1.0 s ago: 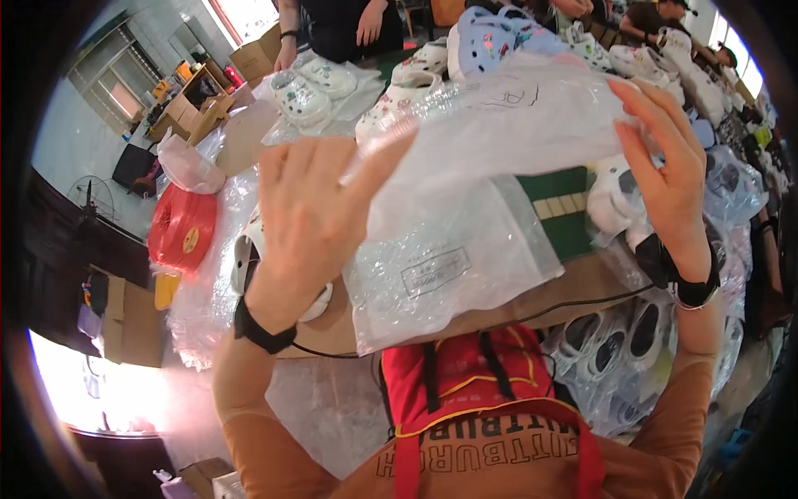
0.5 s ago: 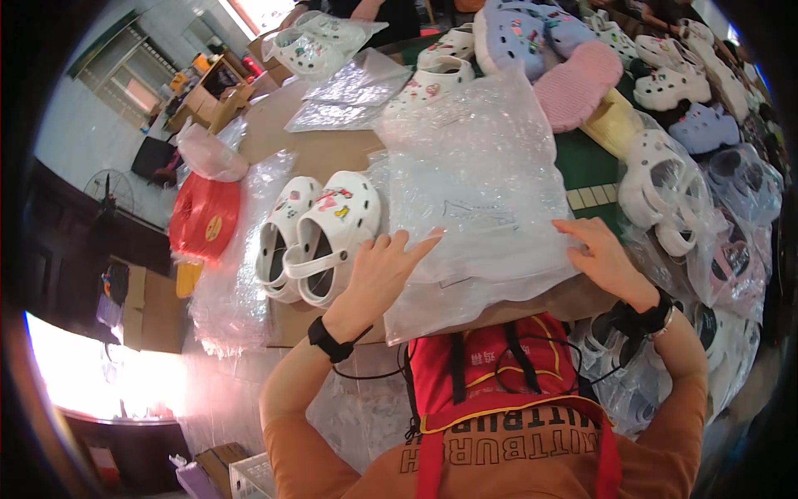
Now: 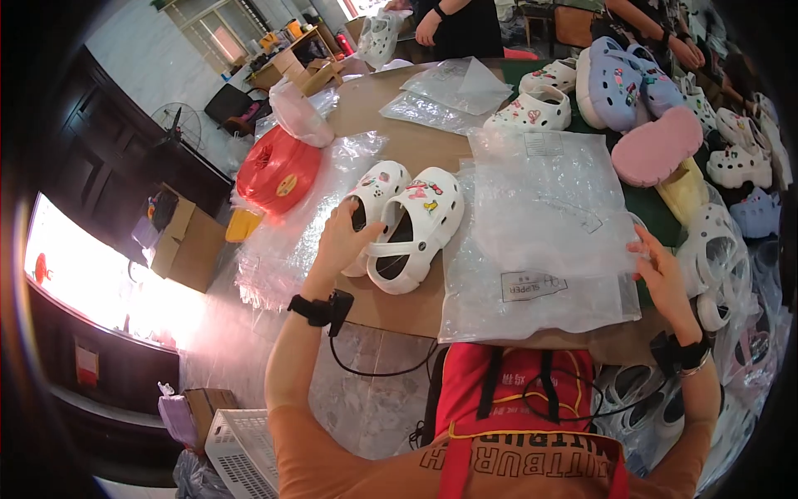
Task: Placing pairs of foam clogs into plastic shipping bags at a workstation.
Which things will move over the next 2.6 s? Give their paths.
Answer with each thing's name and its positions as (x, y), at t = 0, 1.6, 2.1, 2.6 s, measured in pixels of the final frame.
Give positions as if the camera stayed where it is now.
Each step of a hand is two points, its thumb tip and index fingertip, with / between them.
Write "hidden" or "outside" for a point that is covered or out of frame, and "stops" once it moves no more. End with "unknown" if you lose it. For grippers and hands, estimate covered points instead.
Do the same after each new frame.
translucent plastic shipping bag: (549, 206) (569, 180) (574, 193) (565, 190)
pair of white foam clogs with colorful charms: (401, 222) (531, 274) (520, 260) (538, 254)
left hand: (376, 229)/(359, 206) (473, 283)/(467, 257) (484, 272)/(475, 245) (481, 253)/(479, 217)
right hand: (642, 263)/(637, 228) (613, 268)/(604, 220) (575, 302)/(563, 253) (589, 306)/(579, 264)

